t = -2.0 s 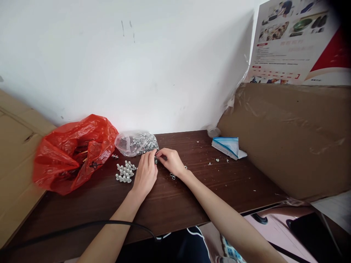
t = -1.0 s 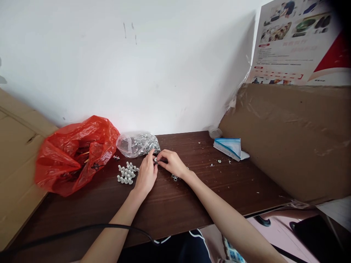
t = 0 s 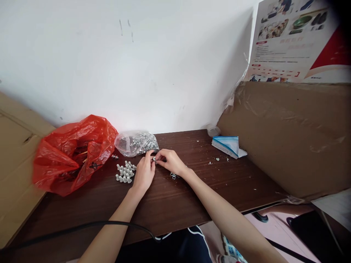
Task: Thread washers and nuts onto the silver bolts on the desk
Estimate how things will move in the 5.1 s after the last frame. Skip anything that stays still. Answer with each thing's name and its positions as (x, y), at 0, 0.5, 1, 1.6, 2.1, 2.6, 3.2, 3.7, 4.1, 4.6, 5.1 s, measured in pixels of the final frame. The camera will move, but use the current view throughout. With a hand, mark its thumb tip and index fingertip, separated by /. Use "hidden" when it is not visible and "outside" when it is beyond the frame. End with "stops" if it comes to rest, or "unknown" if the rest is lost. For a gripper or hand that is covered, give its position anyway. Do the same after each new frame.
left hand: (153, 162)/(155, 151) (150, 165)/(153, 148) (147, 167)/(149, 148) (146, 167)/(148, 148) (147, 168)/(147, 147) (149, 164)/(150, 148) (150, 163)/(150, 149) (150, 163)/(151, 149) (153, 161)/(152, 149) (150, 163)/(152, 149) (150, 164)/(149, 147)

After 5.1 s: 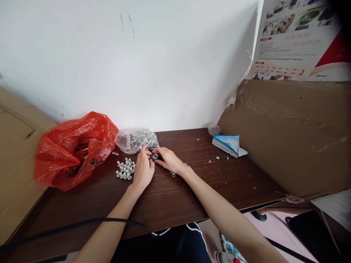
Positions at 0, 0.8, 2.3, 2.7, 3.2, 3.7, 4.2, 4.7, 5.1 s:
left hand: (150, 161)/(149, 144) (150, 160)/(152, 147) (146, 163)/(147, 148) (149, 161)/(150, 150) (155, 154)/(152, 150) (156, 155)/(154, 151) (159, 156)/(156, 151) (160, 156)/(154, 149) (160, 155)/(154, 148)
right hand: (156, 160)/(153, 154) (156, 160)/(155, 156) (151, 162)/(151, 160) (153, 164)/(154, 162) (155, 158)/(156, 157) stops

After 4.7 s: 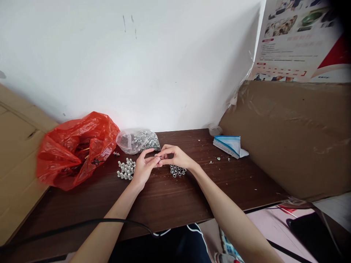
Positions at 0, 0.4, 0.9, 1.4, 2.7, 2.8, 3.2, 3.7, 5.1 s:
right hand: (159, 164)/(156, 158) (159, 162)/(157, 157) (159, 162)/(156, 157) (158, 159)/(157, 155) (160, 155)/(158, 152) (160, 156)/(157, 152) (159, 156)/(156, 152) (159, 158)/(156, 156) (161, 158)/(155, 157)

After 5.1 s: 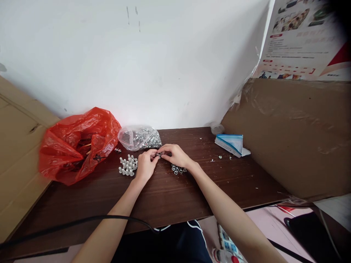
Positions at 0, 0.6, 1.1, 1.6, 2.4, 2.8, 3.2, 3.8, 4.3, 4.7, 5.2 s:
left hand: (158, 156)/(160, 151) (156, 158)/(157, 148) (153, 158)/(155, 149) (156, 156)/(157, 153) (154, 155)/(158, 152) (154, 154)/(157, 151) (154, 155)/(159, 148) (151, 157)/(153, 147) (152, 156)/(152, 146) (152, 156)/(152, 147) (155, 157)/(157, 151)

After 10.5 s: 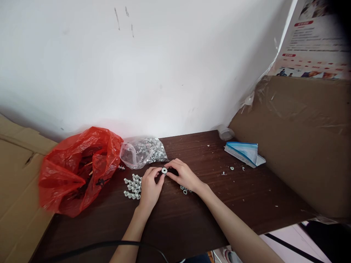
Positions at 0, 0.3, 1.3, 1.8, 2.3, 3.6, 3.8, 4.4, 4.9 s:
left hand: (162, 174)/(164, 169) (163, 173)/(164, 169) (161, 175)/(163, 168) (158, 176)/(162, 165) (159, 177)/(164, 167) (133, 199)/(133, 192) (135, 199)/(135, 192) (136, 200)/(135, 190) (136, 200)/(137, 194)
right hand: (167, 173)/(164, 168) (167, 173)/(165, 170) (167, 174)/(164, 169) (167, 175)/(162, 169) (166, 175)/(162, 165) (204, 206)/(197, 205) (210, 209)/(201, 210) (223, 196)/(222, 222) (191, 189)/(188, 186)

